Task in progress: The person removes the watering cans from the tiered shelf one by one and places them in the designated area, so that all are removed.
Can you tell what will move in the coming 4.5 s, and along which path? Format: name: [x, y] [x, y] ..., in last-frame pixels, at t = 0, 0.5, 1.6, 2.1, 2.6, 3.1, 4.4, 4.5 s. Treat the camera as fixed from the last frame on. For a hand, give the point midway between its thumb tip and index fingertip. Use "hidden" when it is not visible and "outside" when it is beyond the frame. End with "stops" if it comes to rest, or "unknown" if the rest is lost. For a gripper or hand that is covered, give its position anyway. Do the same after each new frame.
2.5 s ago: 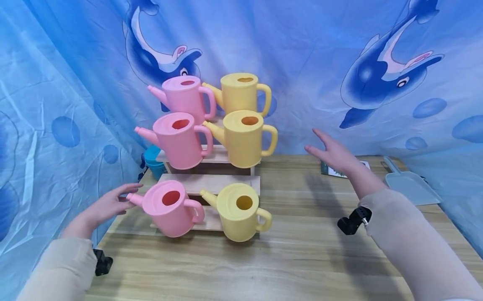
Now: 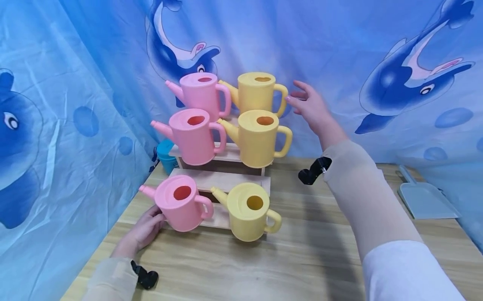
yellow watering can: [256, 92] [256, 92] [274, 94] [300, 103] [313, 130] [320, 153] [312, 171] [312, 171]
right hand: [287, 86] [279, 85] [293, 87] [322, 90] [332, 119] [335, 144] [325, 168] [325, 168]

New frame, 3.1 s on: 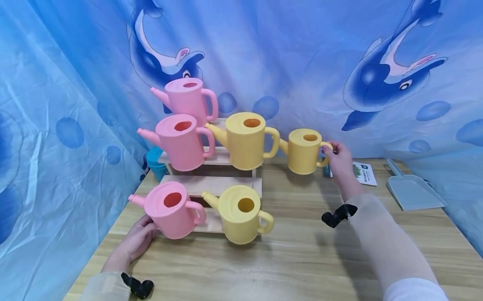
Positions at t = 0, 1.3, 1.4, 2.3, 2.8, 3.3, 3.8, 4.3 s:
yellow watering can: [304, 151] [296, 170] [296, 170] [288, 171] [288, 171] [288, 171] [288, 171] hidden
right hand: [323, 143] [314, 166] [314, 166] [317, 160] [311, 107] [275, 81] [232, 77] [205, 80]

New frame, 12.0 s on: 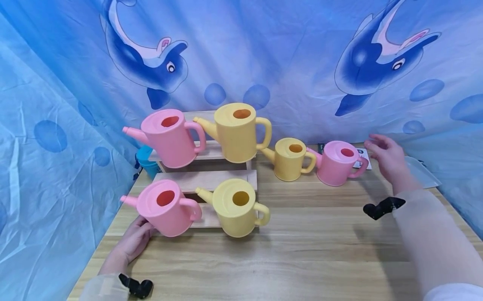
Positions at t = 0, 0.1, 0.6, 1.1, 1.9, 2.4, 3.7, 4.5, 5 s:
yellow watering can: [236, 132] [236, 132] [236, 132] [236, 132] [237, 132] [238, 132] [274, 133] [296, 152] [296, 164]
right hand: [365, 137] [363, 130] [314, 114] [271, 118] [253, 121] [255, 119] [296, 121] [320, 143] [321, 162]

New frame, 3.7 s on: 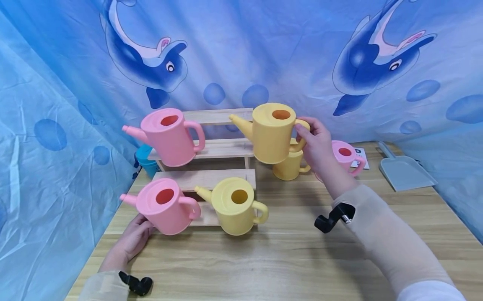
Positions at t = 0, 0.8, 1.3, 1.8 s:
yellow watering can: [272, 133] [294, 151] [294, 163] [293, 173]
right hand: [294, 121] [318, 142] [318, 162] [315, 171]

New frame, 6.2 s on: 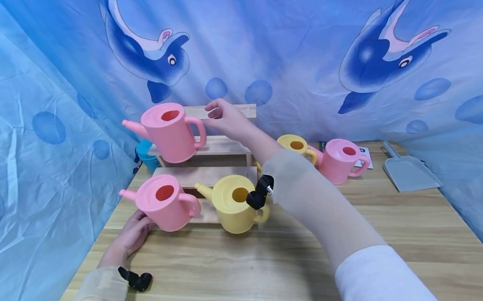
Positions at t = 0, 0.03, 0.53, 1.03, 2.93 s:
pink watering can: [169, 133] [169, 133] [169, 132] [170, 133] [230, 131]
right hand: [198, 115] [197, 114] [188, 122] [187, 123] [251, 112]

